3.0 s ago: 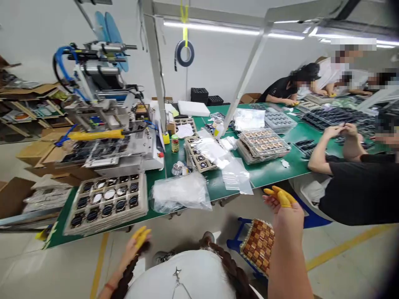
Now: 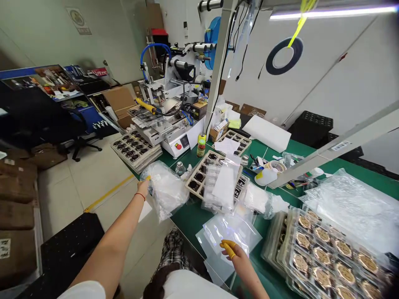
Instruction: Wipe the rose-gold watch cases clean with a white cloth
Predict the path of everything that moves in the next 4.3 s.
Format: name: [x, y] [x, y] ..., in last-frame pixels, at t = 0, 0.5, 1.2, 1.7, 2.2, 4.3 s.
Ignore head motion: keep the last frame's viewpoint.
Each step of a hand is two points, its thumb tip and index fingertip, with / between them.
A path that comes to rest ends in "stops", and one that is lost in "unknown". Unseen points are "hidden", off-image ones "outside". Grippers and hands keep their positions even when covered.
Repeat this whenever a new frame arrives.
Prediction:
clear plastic bag of white wipes: hidden hidden [237, 250] [231, 239] [231, 247] [242, 230]
small white cloth: [187, 173] [187, 173] [187, 173] [187, 173] [190, 169] [175, 185]
right hand: [224, 246]/[221, 243] [179, 214]/[178, 214] [267, 265]/[268, 257] [251, 232]/[251, 232] [200, 215]/[203, 213] [300, 286]/[317, 295]

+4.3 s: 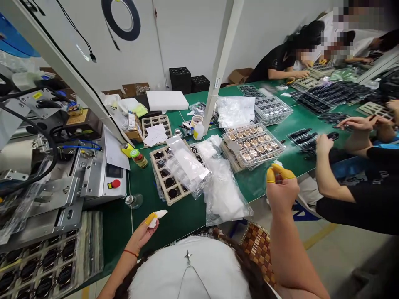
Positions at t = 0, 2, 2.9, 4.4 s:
small white cloth: [158, 217] hidden [206, 192] hidden
right hand: [270, 171]/[272, 166] [227, 90]/[224, 88] [211, 192]/[212, 191] unknown

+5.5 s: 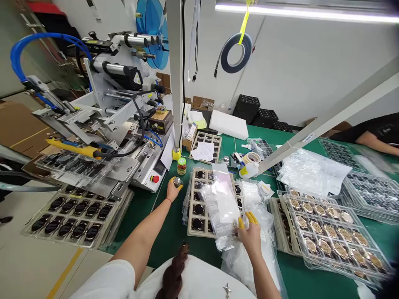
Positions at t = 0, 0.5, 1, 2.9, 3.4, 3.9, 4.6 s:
small clear dispenser bottle with metal top: [177, 183] [188, 161] [233, 162] [225, 163] stops
stack of beige trays of black watch parts topped with clear plastic: [213, 203] [213, 203] [213, 203] [217, 205] [222, 214] [190, 227] [176, 241]
left hand: [181, 183]/[178, 179] [195, 165]/[190, 154] [238, 160]/[235, 159] unknown
right hand: [238, 217]/[242, 212] [250, 211]/[252, 206] [273, 229]/[271, 226] [243, 193]/[233, 198] [239, 194]/[230, 201] [209, 202]/[204, 209] [200, 214]/[194, 219]

